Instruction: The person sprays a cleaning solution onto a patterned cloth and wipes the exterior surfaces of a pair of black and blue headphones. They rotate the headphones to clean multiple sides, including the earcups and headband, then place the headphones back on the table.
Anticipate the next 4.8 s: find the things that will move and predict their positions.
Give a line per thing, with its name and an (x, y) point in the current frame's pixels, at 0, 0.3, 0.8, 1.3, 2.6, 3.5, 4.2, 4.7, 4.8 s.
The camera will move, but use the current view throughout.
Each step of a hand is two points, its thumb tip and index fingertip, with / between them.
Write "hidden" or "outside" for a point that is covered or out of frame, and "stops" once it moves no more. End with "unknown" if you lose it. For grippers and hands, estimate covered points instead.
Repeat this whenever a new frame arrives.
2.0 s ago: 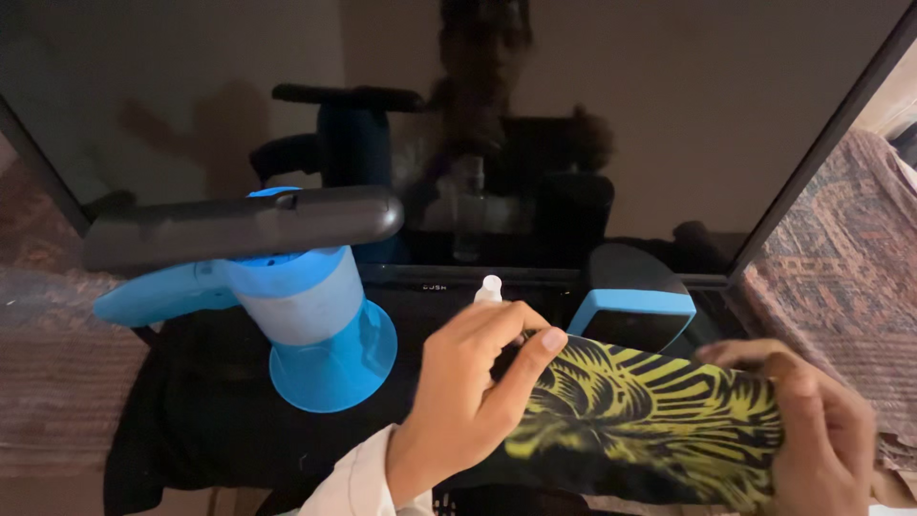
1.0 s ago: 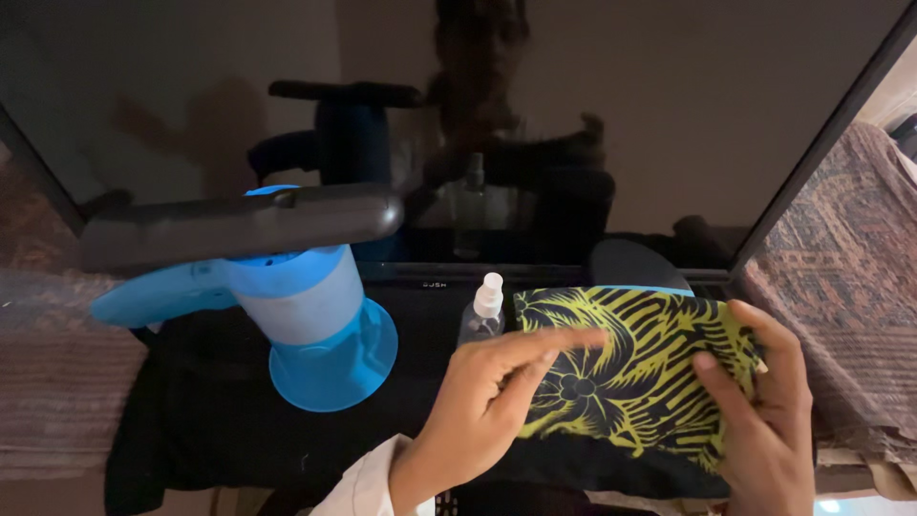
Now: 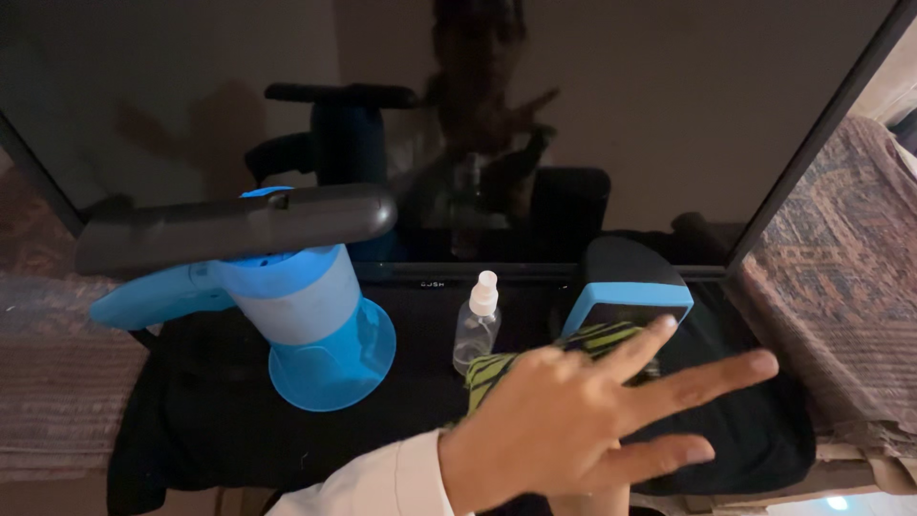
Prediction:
yellow and black patterned cloth: (552, 358) (644, 407) (629, 272) (641, 258) (518, 320) (709, 348) (642, 277) (612, 264) (592, 267)
small clear spray bottle: (477, 327) (477, 327) (477, 327) (442, 391) (420, 377) (478, 354) (527, 313) (527, 307) (512, 309)
black and blue speaker: (630, 294) (630, 294) (630, 294) (630, 294) (630, 294) (630, 294) (630, 294) (618, 299) (605, 299)
left hand: (710, 453)/(751, 347) (548, 350)/(532, 284) (507, 337)/(486, 275) (487, 375)/(459, 275) (466, 371)/(450, 285) (516, 365)/(510, 270) (586, 333)/(599, 229) (605, 325)/(582, 219) (584, 327)/(562, 224)
right hand: (654, 420)/(633, 363) (664, 412)/(654, 350) (640, 305)/(638, 250) (712, 277)/(677, 239) (568, 315)/(527, 297) (708, 347)/(681, 308) (629, 294)/(647, 284) (598, 323)/(616, 256) (581, 328)/(579, 271)

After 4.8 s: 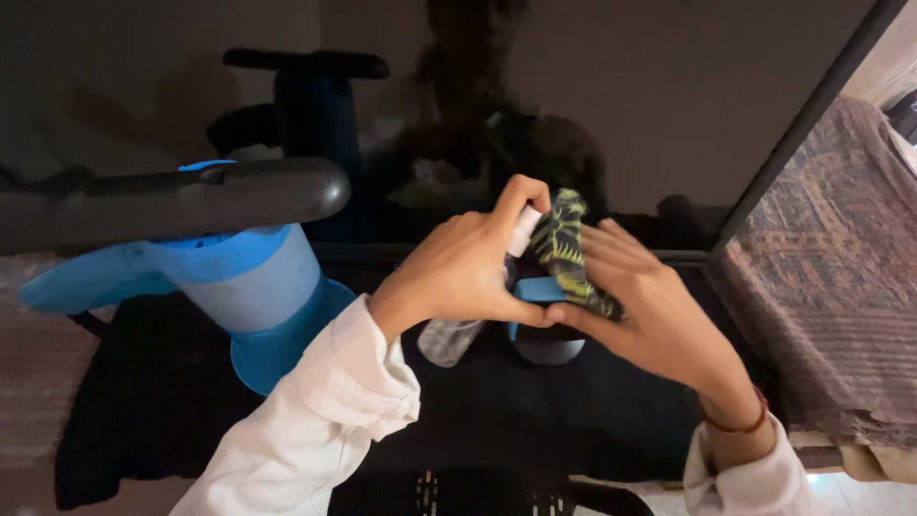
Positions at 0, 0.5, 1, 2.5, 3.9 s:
yellow and black patterned cloth: (569, 254) (607, 227) (548, 320) (604, 229) (582, 210)
small clear spray bottle: (476, 301) (434, 314) (432, 326) (419, 328) (412, 340)
black and blue speaker: (547, 301) (501, 304) (455, 318) (474, 337) (438, 340)
left hand: (557, 319)/(537, 207) (504, 333)/(494, 226) (495, 349)/(481, 245) (487, 340)/(464, 241) (487, 331)/(462, 244)
right hand: (555, 319)/(555, 258) (639, 234)/(618, 241) (548, 359)/(527, 298) (651, 229)/(638, 223) (623, 206)/(617, 204)

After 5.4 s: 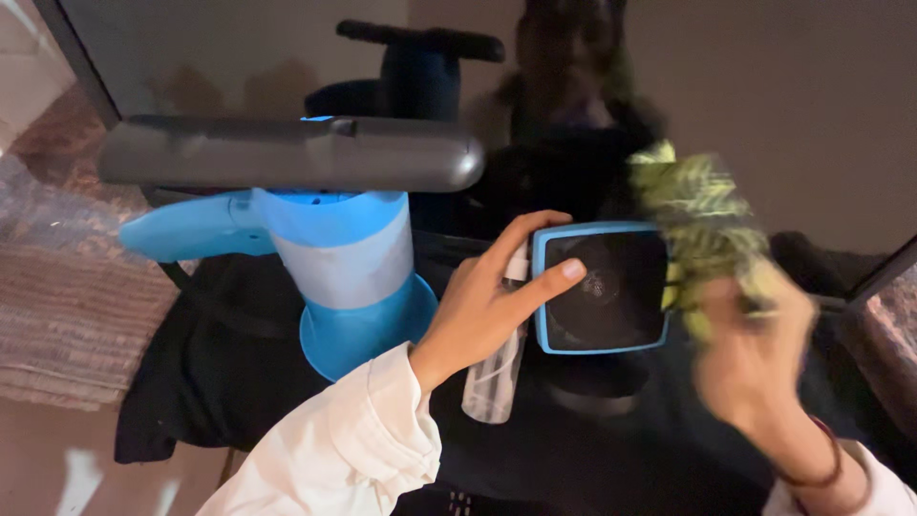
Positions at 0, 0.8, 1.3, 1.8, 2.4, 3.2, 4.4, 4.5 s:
yellow and black patterned cloth: (702, 234) (657, 350) (595, 283) (720, 318) (622, 307) (610, 310) (685, 388) (721, 398)
small clear spray bottle: (499, 344) (500, 352) (506, 362) (507, 349) (507, 351) (498, 384) (504, 359) (511, 359)
black and blue speaker: (602, 290) (606, 288) (606, 340) (618, 304) (585, 312) hidden (613, 318) (615, 314)
left hand: (567, 276)/(559, 228) (583, 360)/(573, 224) (589, 366)/(573, 224) (586, 370)/(584, 227) (577, 401)/(595, 246) (580, 387)/(581, 233) (571, 388)/(582, 244) (577, 386)/(587, 238)
right hand: (702, 281)/(703, 265) (684, 403)/(663, 337) (621, 322)/(592, 267) (733, 328)/(731, 284) (624, 371)/(613, 298) (600, 369)/(585, 291) (704, 411)/(700, 386) (748, 425)/(768, 400)

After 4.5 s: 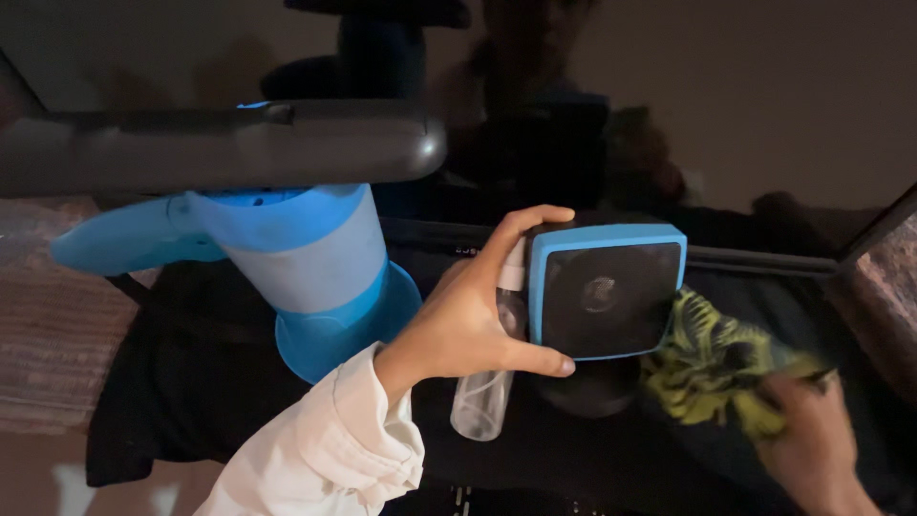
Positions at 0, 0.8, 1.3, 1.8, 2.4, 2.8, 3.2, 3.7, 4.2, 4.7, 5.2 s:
yellow and black patterned cloth: (716, 365) (609, 305) (769, 300) (662, 305) (670, 235) (629, 285) (664, 356) (595, 263) (642, 310) (570, 314) (588, 260)
small clear spray bottle: (491, 351) (489, 349) (484, 360) (488, 359) (488, 344) (475, 322) (500, 345) (492, 346) (489, 343) (477, 353) (485, 325)
black and blue speaker: (602, 294) (614, 317) (622, 332) (619, 358) (618, 337) (591, 320) (607, 288) (582, 307) (579, 268) (568, 229) (563, 296)
left hand: (564, 374)/(567, 212) (582, 381)/(559, 215) (573, 392)/(586, 225) (576, 390)/(575, 199) (568, 378)/(572, 201) (550, 323)/(545, 175) (603, 398)/(575, 182) (579, 370)/(552, 194) (573, 371)/(562, 222) (549, 368)/(542, 212) (564, 359)/(532, 203)
right hand: (745, 391)/(765, 364) (619, 377)/(579, 319) (761, 302)/(762, 244) (696, 331)/(646, 279) (694, 245)/(682, 185) (618, 399)/(607, 250) (654, 370)/(659, 311) (602, 357)/(573, 209) (615, 369)/(603, 251) (582, 359)/(534, 316) (602, 346)/(578, 173)

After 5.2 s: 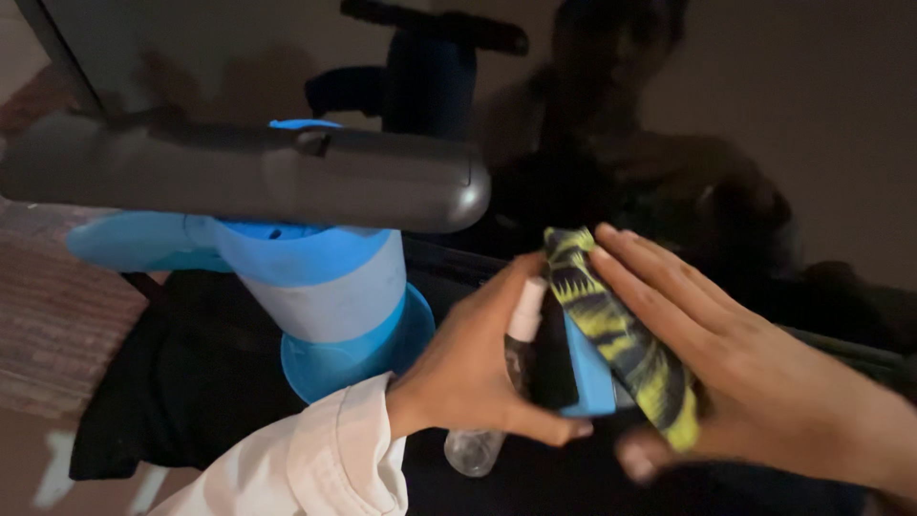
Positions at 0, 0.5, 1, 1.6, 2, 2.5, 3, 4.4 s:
yellow and black patterned cloth: (616, 333) (660, 408) (613, 315) (598, 348) (618, 369) (631, 316) (666, 329) (679, 217)
small clear spray bottle: (497, 383) (495, 379) (497, 381) (501, 398) (498, 386) (503, 386) (487, 375) (548, 330)
black and blue speaker: (585, 365) (602, 322) (577, 338) (576, 391) (604, 303) (588, 344) (610, 357) (655, 297)
left hand: (577, 435)/(563, 259) (574, 424)/(569, 252) (582, 420)/(572, 254) (596, 463)/(585, 272) (585, 425)/(565, 258) (605, 423)/(559, 247) (584, 375)/(576, 267) (668, 362)/(614, 168)
right hand: (620, 426)/(618, 238) (675, 493)/(663, 354) (624, 404)/(626, 262) (596, 458)/(612, 262) (623, 440)/(618, 359) (611, 435)/(622, 258) (653, 418)/(637, 260) (662, 295)/(666, 162)

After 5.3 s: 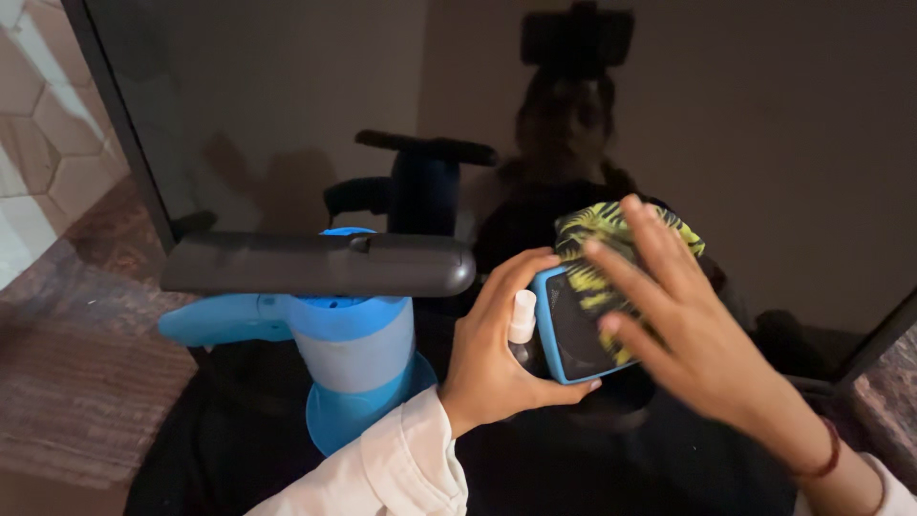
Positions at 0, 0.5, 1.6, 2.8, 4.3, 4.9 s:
yellow and black patterned cloth: (616, 265) (606, 283) (661, 272) (721, 259) (676, 311) (646, 326)
small clear spray bottle: (521, 348) (533, 370) (525, 375) (532, 383) (514, 414) (517, 403)
black and blue speaker: (585, 322) (588, 345) (616, 337) (642, 324) (621, 363) (610, 364)
left hand: (593, 388)/(553, 258) (604, 408)/(570, 280) (609, 419)/(550, 285) (607, 383)/(575, 286) (582, 400)/(600, 346) (595, 402)/(591, 325)
right hand: (603, 320)/(591, 243) (600, 318)/(610, 235) (695, 259)/(620, 236) (751, 284)/(697, 265) (682, 335)/(651, 286) (639, 373)/(634, 297)

